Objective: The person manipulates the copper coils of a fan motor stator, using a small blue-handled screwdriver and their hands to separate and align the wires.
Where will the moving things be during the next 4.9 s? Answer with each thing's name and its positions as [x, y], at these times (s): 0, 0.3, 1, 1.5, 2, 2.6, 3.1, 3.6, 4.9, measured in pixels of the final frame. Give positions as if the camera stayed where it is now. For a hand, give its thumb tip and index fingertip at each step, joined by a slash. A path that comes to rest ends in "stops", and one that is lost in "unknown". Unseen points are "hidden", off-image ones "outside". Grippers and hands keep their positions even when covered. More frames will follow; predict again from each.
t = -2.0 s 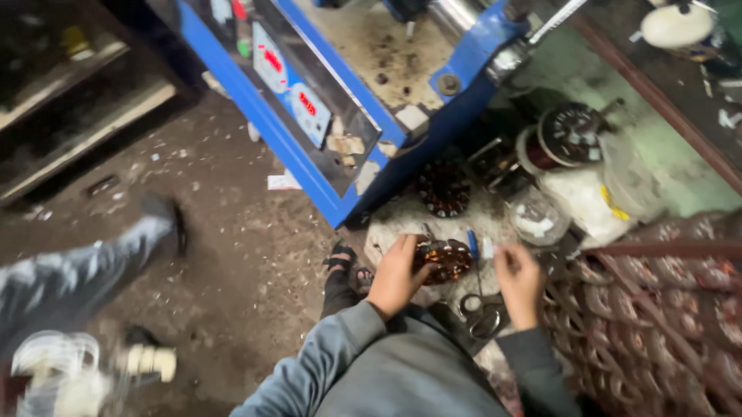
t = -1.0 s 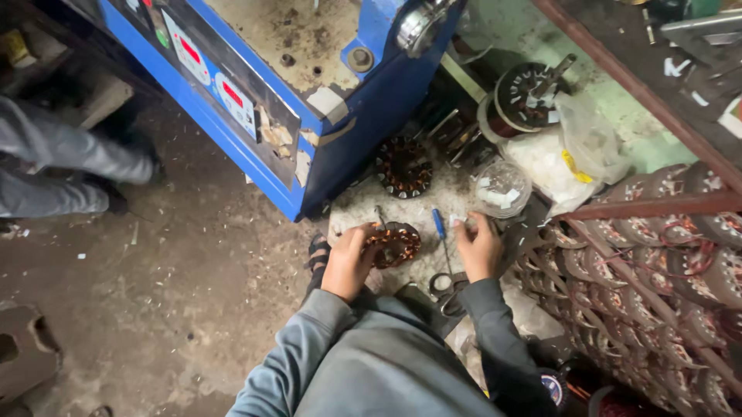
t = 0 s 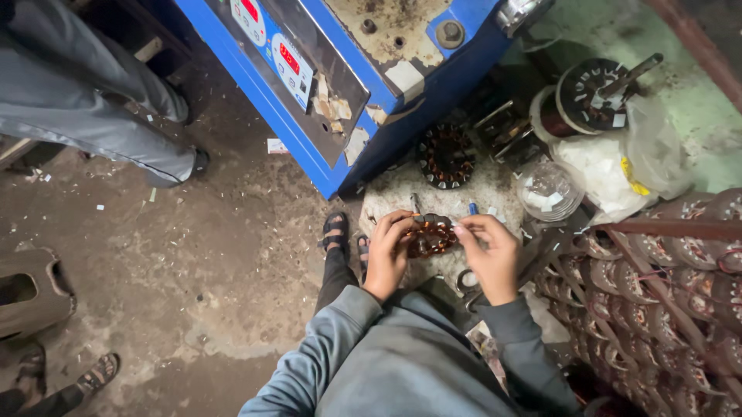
small white insulation paper piece: [457, 229] [433, 228] [440, 227] [434, 230] [435, 228] [438, 233] [435, 230] [442, 235] [447, 279]
left hand: [407, 241]/[413, 224] [403, 244]/[411, 223] [409, 242]/[416, 226] [410, 241]/[415, 224] [409, 242]/[417, 223] [407, 242]/[412, 224] [403, 248]/[415, 225] [430, 235]/[432, 217] [429, 244]/[427, 217]
right hand: [460, 229]/[463, 224] [443, 229]/[441, 229] [441, 227]/[444, 228] [441, 233]/[436, 232] [445, 238]/[433, 232] [444, 230]/[441, 233] [445, 229]/[438, 231] [447, 231]/[445, 233] [471, 227]/[490, 223]

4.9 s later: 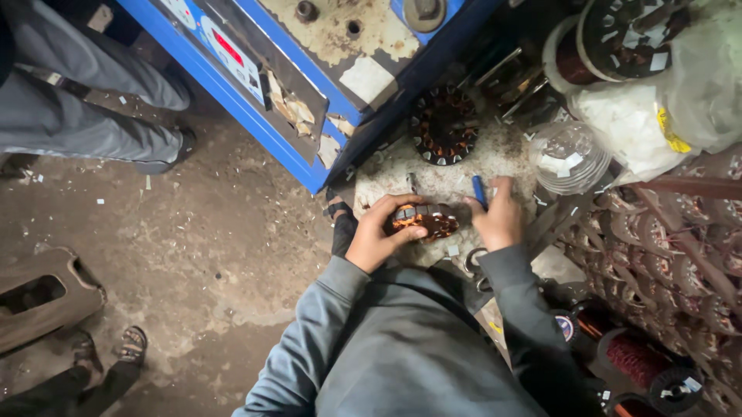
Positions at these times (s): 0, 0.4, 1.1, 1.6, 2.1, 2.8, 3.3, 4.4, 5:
copper-wound fan stator with shaft: [424, 220] [424, 222] [418, 221] [408, 218] [410, 219] [408, 218] [409, 216] [420, 219] [430, 216]
small blue-handled screwdriver: [482, 203] [526, 205] [472, 204] [450, 200] [452, 199] [439, 218] [407, 230] [479, 222] [478, 204]
left hand: [422, 233]/[417, 202] [428, 230]/[420, 206] [423, 232]/[418, 203] [415, 228]/[413, 202] [415, 229]/[413, 202] [413, 227]/[413, 203] [408, 225]/[415, 200] [413, 218]/[417, 205] [420, 216]/[421, 198]
right hand: [471, 197]/[492, 190] [522, 198]/[537, 190] [475, 193]/[488, 192] [456, 195]/[469, 187] [458, 192]/[469, 183] [446, 214]/[459, 210] [417, 228]/[426, 227] [473, 220]/[483, 210] [457, 246]/[460, 243]

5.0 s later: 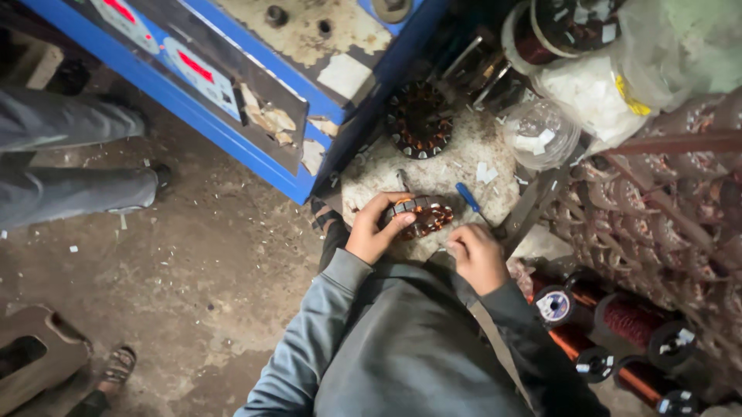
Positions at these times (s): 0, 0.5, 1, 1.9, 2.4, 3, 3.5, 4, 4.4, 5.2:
copper-wound fan stator with shaft: [420, 215] [412, 215] [410, 214] [417, 216] [418, 214] [420, 218] [428, 224] [411, 217] [428, 196] [425, 211]
small white insulation paper piece: [448, 244] [429, 208] [427, 212] [431, 206] [433, 204] [434, 206] [439, 212] hidden hidden hidden
left hand: [410, 217]/[408, 199] [412, 220]/[412, 201] [412, 219]/[413, 200] [423, 217]/[418, 198] [425, 216]/[419, 198] [429, 217]/[422, 198] [435, 224]/[431, 201] [423, 214]/[416, 188] [425, 209]/[412, 192] [424, 216]/[415, 205]
right hand: [451, 242]/[453, 238] [436, 207]/[433, 204] [438, 212]/[430, 211] [439, 212]/[425, 213] [440, 212]/[427, 212] [445, 217]/[432, 218] [446, 226]/[435, 224] [439, 210]/[424, 200] [429, 188]/[431, 164] [429, 209]/[427, 195]

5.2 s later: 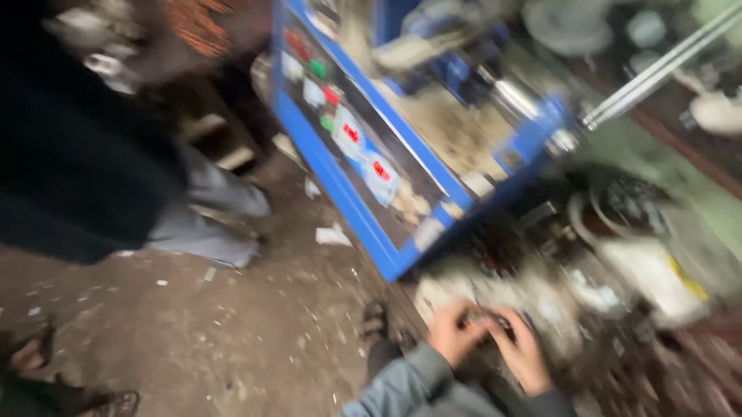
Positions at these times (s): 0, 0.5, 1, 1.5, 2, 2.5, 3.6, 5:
copper-wound fan stator with shaft: [486, 324] [477, 341] [478, 325] [475, 321] [475, 318] [476, 323] [466, 339] [463, 333]
left hand: [487, 324]/[479, 314] [476, 359]/[475, 333] [487, 343]/[481, 315] [479, 327]/[474, 304] [479, 321]/[478, 301] [481, 316]/[480, 297] [458, 339]/[462, 319] [460, 347]/[461, 321]
right hand: [490, 325]/[488, 315] [482, 352]/[489, 325] [487, 331]/[489, 313] [482, 316]/[482, 304] [492, 324]/[496, 317] [496, 330]/[500, 321] [448, 285]/[444, 285] [534, 329]/[551, 320]

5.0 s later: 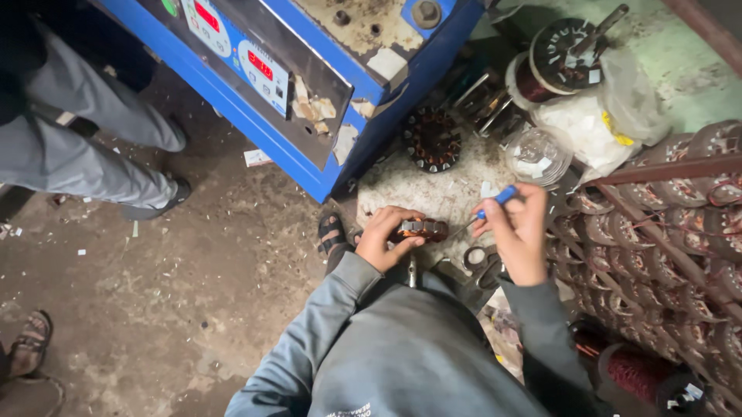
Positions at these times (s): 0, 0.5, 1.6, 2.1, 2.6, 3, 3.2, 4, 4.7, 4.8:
copper-wound fan stator with shaft: [422, 229] [421, 230] [419, 225] [424, 226] [420, 224] [417, 222] [414, 223] [399, 226] [444, 336] [445, 344]
small blue-handled screwdriver: [479, 215] [463, 217] [446, 249] [473, 231] [446, 246] [451, 239] [444, 246] [427, 244] [533, 340] [540, 340]
left hand: [421, 244]/[418, 217] [422, 244]/[421, 219] [422, 239]/[420, 214] [423, 237]/[420, 214] [418, 230]/[413, 210] [412, 233]/[407, 212] [409, 232]/[403, 212] [399, 238]/[389, 219] [428, 369]/[412, 315] [429, 377]/[415, 322]
right hand: [492, 208]/[508, 195] [456, 210]/[476, 202] [453, 253]/[470, 259] [486, 227]/[502, 226] [446, 252]/[456, 259] [456, 238]/[471, 240] [448, 249]/[466, 252] [424, 245]/[442, 247] [583, 363]/[547, 335] [586, 367]/[553, 334]

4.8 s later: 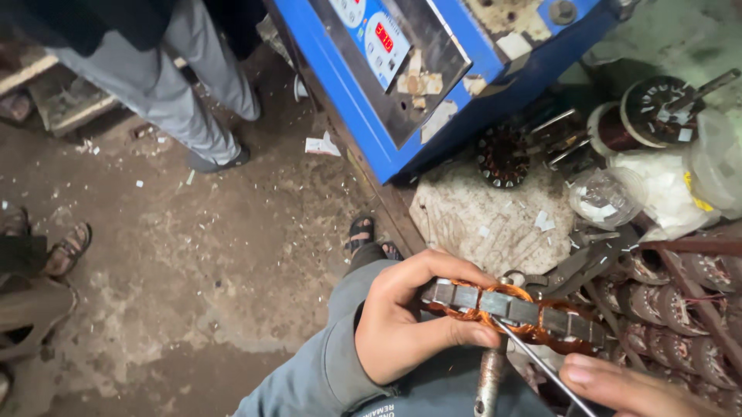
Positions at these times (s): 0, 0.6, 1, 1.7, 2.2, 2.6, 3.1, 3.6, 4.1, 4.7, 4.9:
copper-wound fan stator with shaft: [512, 313] [497, 316] [491, 329] [494, 332] [500, 341] [495, 331] stops
small blue-handled screwdriver: [562, 386] [564, 393] [627, 392] outside outside outside outside outside outside outside outside
left hand: [488, 340]/[485, 286] [499, 345]/[484, 292] [505, 355]/[494, 300] [510, 362]/[509, 310] [504, 359]/[524, 321] [499, 355]/[519, 308] [496, 354]/[520, 304] [489, 353]/[519, 302] [495, 357]/[521, 305] [506, 355]/[526, 304] [510, 358]/[525, 309]
right hand: outside/[583, 379] outside/[569, 389] [654, 390]/[624, 378] outside outside outside outside outside outside outside outside

